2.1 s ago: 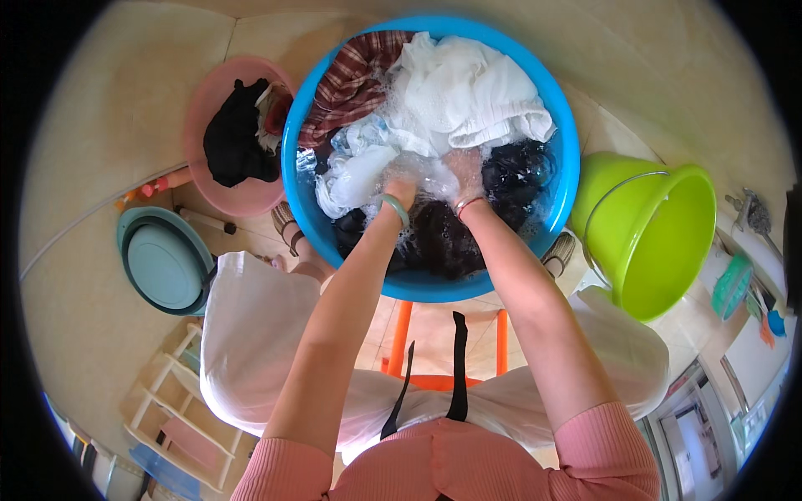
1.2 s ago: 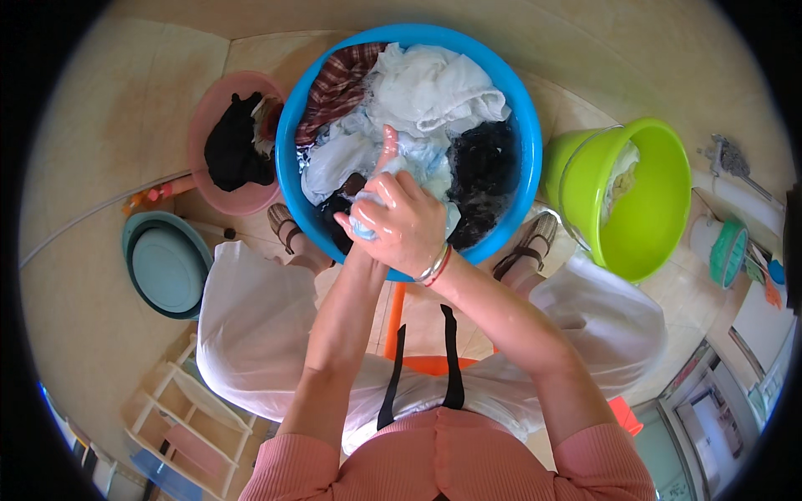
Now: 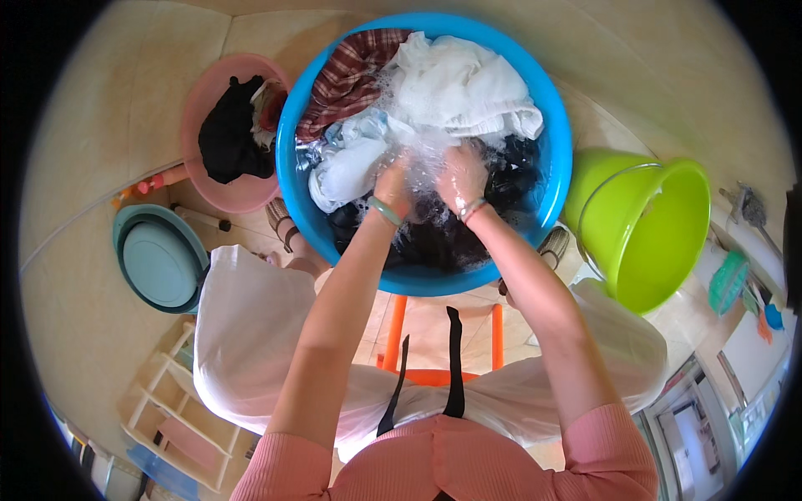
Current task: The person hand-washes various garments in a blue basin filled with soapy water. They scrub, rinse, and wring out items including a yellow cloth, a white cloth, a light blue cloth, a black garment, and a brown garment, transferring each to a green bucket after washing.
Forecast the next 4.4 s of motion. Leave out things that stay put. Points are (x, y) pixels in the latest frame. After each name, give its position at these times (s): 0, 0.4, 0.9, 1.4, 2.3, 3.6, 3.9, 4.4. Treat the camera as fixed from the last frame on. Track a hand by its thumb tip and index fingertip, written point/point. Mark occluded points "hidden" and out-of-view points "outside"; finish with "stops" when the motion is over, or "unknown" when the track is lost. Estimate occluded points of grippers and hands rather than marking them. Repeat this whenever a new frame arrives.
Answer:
light blue and white patterned cloth: (426, 160) (420, 204) (413, 186) (423, 164) (423, 188) (449, 246) (448, 257) (452, 315)
left hand: (408, 147)/(414, 149) (399, 159)/(430, 171) (376, 175)/(397, 164) (404, 166)/(383, 142) (386, 165)/(408, 158) (421, 200)/(409, 192) (461, 244)/(452, 248) (464, 317)/(486, 327)
right hand: (432, 167)/(436, 151) (355, 295)/(370, 280) (375, 210)/(394, 210) (446, 172)/(461, 146) (423, 217)/(437, 208) (488, 209)/(473, 182) (481, 193)/(436, 185) (440, 266)/(414, 238)

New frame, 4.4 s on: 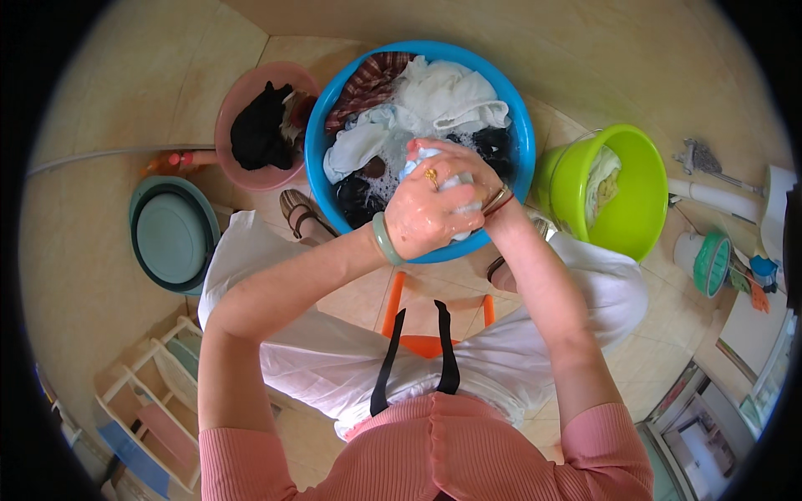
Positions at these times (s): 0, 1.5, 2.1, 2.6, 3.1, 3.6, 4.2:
light blue and white patterned cloth: (446, 185) (438, 155) (496, 145) (623, 179) (606, 170) stops
white cloth with light blue print: (357, 145) (357, 145) (357, 145) (357, 145) (367, 136) (402, 141) (426, 123)
left hand: (456, 222)/(474, 219) (403, 123)/(413, 132) (466, 108)/(476, 110) (638, 212)/(641, 190) (353, 155)/(335, 139) (401, 102)/(392, 104) (364, 99)/(363, 102)
right hand: (436, 168)/(418, 156) (490, 143)/(482, 143) (554, 161)/(545, 144) (623, 219)/(613, 191) (527, 158)/(509, 147) (401, 169)/(424, 113) (460, 151)/(484, 111)

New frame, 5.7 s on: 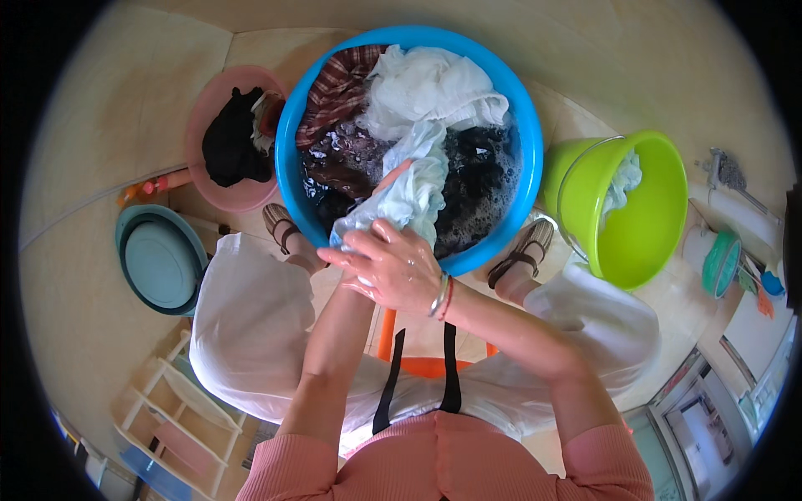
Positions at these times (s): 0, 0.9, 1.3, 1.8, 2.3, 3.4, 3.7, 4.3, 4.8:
white cloth with light blue print: (407, 194) (401, 159) (408, 163) (408, 182) (414, 192) (402, 151) (410, 172) (412, 192) (419, 167)
left hand: (409, 179)/(429, 168) (388, 169)/(375, 154) (398, 159)/(403, 159) (393, 156)/(422, 151) (393, 150)/(402, 157) (380, 143)/(405, 145) (391, 135)/(422, 144) (383, 158)/(401, 153) (377, 151)/(358, 160)
right hand: (354, 276)/(330, 252) (426, 175)/(436, 145) (428, 155)/(433, 145) (358, 279)/(352, 254) (410, 166)/(422, 161) (398, 186)/(396, 167) (361, 272)/(362, 252) (407, 148)/(419, 147) (464, 149)/(469, 141)

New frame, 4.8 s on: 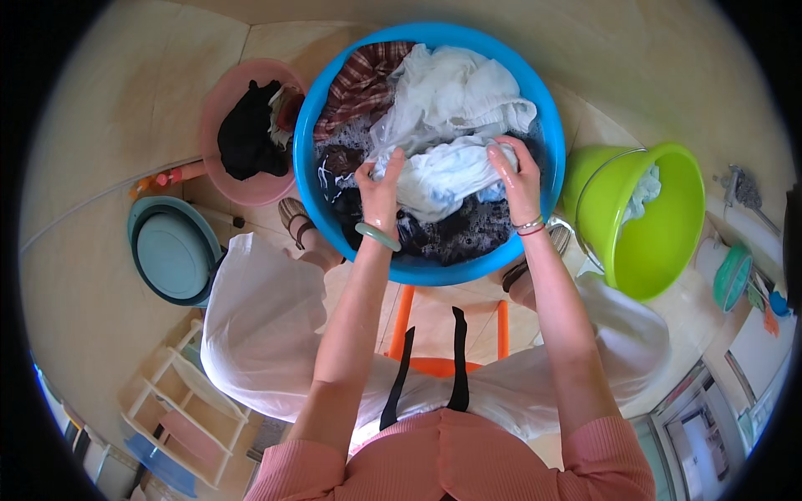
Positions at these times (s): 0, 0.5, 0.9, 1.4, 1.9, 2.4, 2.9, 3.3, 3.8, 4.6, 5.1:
white cloth with light blue print: (445, 175) (423, 161) (433, 161) (446, 179) (428, 189) (430, 163) (425, 179) (443, 181) (433, 190) (435, 168) (434, 173)
left hand: (399, 152)/(378, 159) (415, 164)/(408, 154) (390, 146)/(425, 143) (408, 155)/(430, 142) (397, 160)/(412, 157) (426, 166)/(411, 151) (418, 141)/(439, 152) (408, 142)/(429, 140) (398, 159)/(408, 161) (438, 181)/(430, 154) (397, 147)/(426, 146)
right hand: (487, 153)/(492, 145) (425, 161)/(425, 144) (411, 203)/(416, 178) (370, 232)/(381, 209) (438, 151)/(446, 147) (448, 171)/(448, 149) (389, 242)/(394, 220) (370, 230)/(382, 216) (459, 153)/(462, 154) (436, 156)/(436, 144) (416, 214)/(423, 196)

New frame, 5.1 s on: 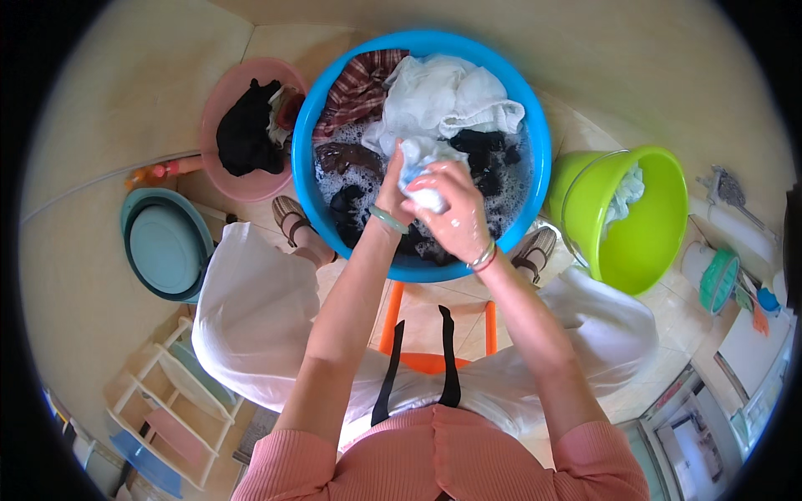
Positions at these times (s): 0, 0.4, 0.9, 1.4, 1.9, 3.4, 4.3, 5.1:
white cloth with light blue print: (427, 172) (444, 162) (460, 183) (427, 203) (452, 191) (471, 213) (415, 201) (449, 156)
left hand: (393, 147)/(420, 148) (403, 159)/(422, 152) (435, 191)/(464, 180) (376, 183)/(427, 181) (440, 172)/(436, 153) (491, 252)/(496, 247) (449, 263)/(454, 261) (419, 126)/(424, 130)
right hand: (409, 206)/(417, 189) (470, 174)/(492, 134) (511, 158)/(475, 148) (407, 249)/(438, 227) (506, 195)/(485, 180) (473, 174)/(439, 156) (395, 180)/(407, 184) (500, 183)/(486, 168)

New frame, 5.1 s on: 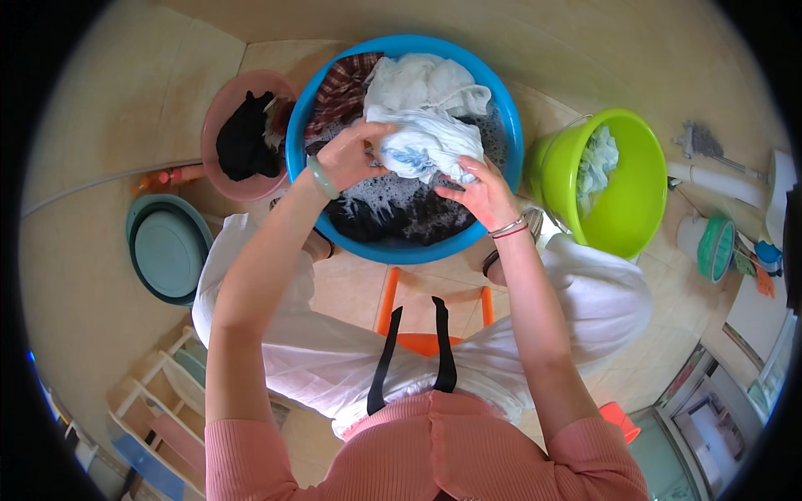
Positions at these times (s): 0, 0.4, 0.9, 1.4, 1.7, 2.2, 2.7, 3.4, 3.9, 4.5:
white cloth with light blue print: (426, 145) (445, 139) (543, 141) (618, 168) (600, 192) stops
white garment with elastic waistband: (424, 84) (424, 84) (424, 84) (424, 84) (424, 84) (424, 84) (415, 88) (401, 96) (400, 125) (403, 125)
left hand: (389, 112)/(396, 119) (426, 104)/(424, 99) (580, 154)/(553, 102) (645, 209)/(659, 168) (519, 148)/(525, 129) (367, 143)/(360, 124) (400, 175)/(399, 159) (385, 143)/(396, 142) (360, 123)/(403, 111) (398, 150)/(387, 144)
right hand: (468, 154)/(455, 145) (497, 141)/(481, 142) (555, 164)/(538, 147) (606, 177)/(595, 151) (609, 182)/(616, 164) (618, 191)/(606, 159) (428, 110)/(450, 81) (417, 126)/(420, 108) (356, 224)/(346, 210) (441, 125)/(447, 126)

